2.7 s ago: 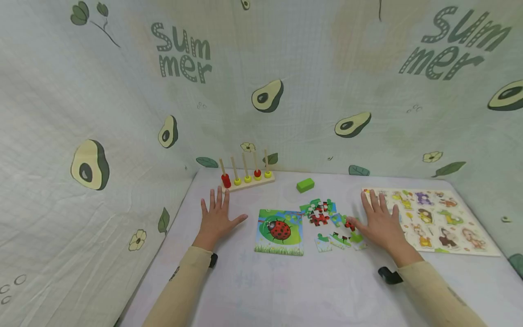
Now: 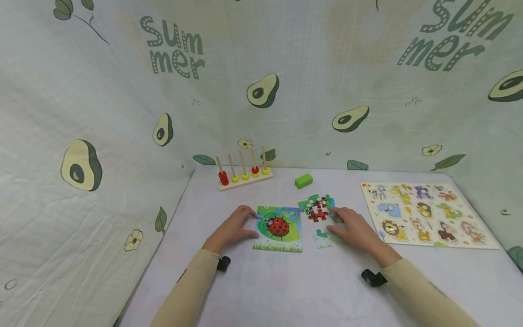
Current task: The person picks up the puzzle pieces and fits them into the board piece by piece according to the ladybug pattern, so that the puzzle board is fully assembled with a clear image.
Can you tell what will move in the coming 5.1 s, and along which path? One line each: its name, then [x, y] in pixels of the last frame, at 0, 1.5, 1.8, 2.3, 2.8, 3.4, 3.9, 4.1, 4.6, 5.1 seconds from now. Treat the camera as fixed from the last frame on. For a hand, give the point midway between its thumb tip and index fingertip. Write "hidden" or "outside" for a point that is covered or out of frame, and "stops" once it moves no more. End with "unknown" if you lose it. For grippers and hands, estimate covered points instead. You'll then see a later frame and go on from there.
green and blue corner puzzle piece: [305, 205] [304, 205] [305, 205] [307, 204] [307, 204] [303, 206] [292, 209] [288, 210] [277, 211] [270, 211]
right hand: [332, 220] [307, 207] [307, 207] [309, 206] [309, 205] [305, 207] [294, 210] [289, 211] [279, 212] [272, 212]

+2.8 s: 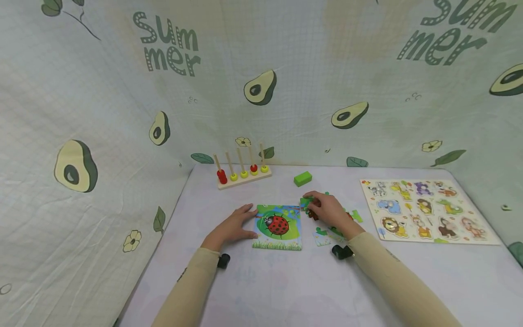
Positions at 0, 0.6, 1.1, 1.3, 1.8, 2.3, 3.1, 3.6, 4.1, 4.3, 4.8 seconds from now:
green and blue corner puzzle piece: [306, 203] [302, 205] [291, 207] [287, 208] [276, 209] [269, 209] [265, 209] stops
right hand: [308, 203] [304, 205] [293, 209] [289, 209] [278, 210] [271, 211] [266, 212] [266, 215] stops

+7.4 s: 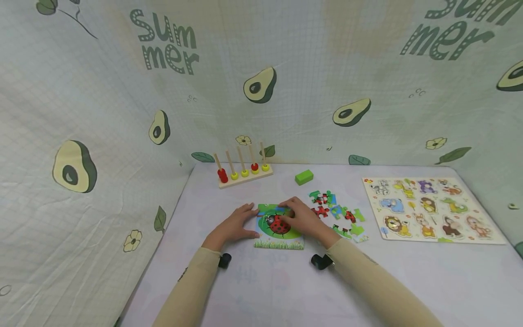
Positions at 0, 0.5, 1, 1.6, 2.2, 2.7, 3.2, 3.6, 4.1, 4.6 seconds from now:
right hand: [281, 214] [292, 215] [304, 215] [325, 213] [339, 213] [342, 212] [341, 206] [340, 203] [336, 200] [334, 200]

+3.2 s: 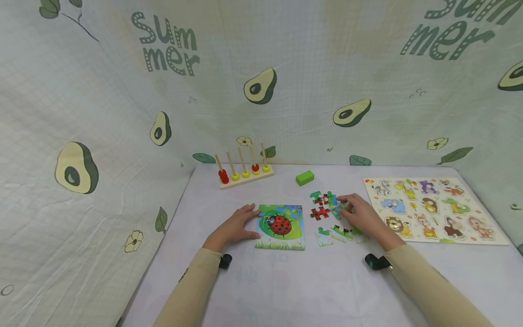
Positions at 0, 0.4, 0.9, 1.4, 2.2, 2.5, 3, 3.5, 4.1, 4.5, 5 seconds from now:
green and blue edge puzzle piece: [332, 199] [332, 199] [333, 199] [332, 199] [331, 198] [330, 197] [327, 197] [325, 196] [318, 201] [313, 204] [304, 207]
right hand: [342, 207] [341, 204] [337, 200] [334, 200] [334, 199] [331, 197] [327, 197] [328, 197] [322, 202] [317, 204] [310, 208]

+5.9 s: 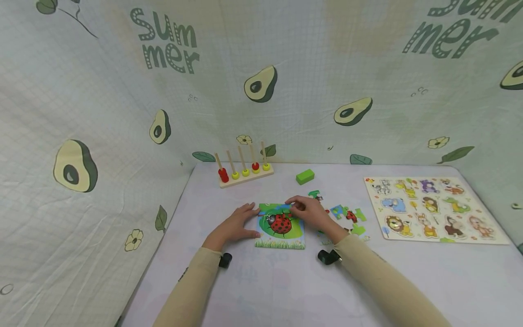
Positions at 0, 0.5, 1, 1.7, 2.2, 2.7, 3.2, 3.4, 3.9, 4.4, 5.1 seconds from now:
right hand: [290, 208] [283, 212] [282, 213] [280, 217] [280, 218] [280, 217] [280, 217] [280, 217] [280, 217] [282, 215] [302, 213]

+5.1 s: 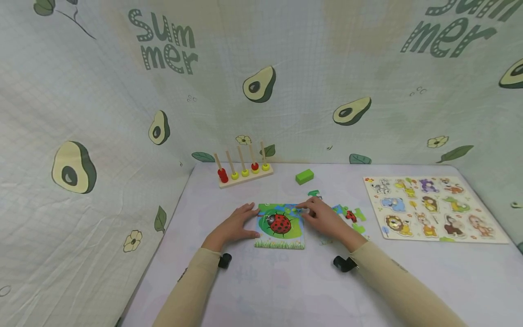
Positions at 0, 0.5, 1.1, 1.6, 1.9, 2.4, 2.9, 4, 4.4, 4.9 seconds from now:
blue and lime corner puzzle piece: [339, 210] [339, 210] [339, 210] [338, 212] [341, 210] [342, 208] [338, 209] [324, 212] [314, 212] [299, 213]
right hand: [302, 213] [322, 213] [340, 212] [342, 212] [343, 211] [346, 205] [342, 208] [329, 210] [319, 211] [306, 210]

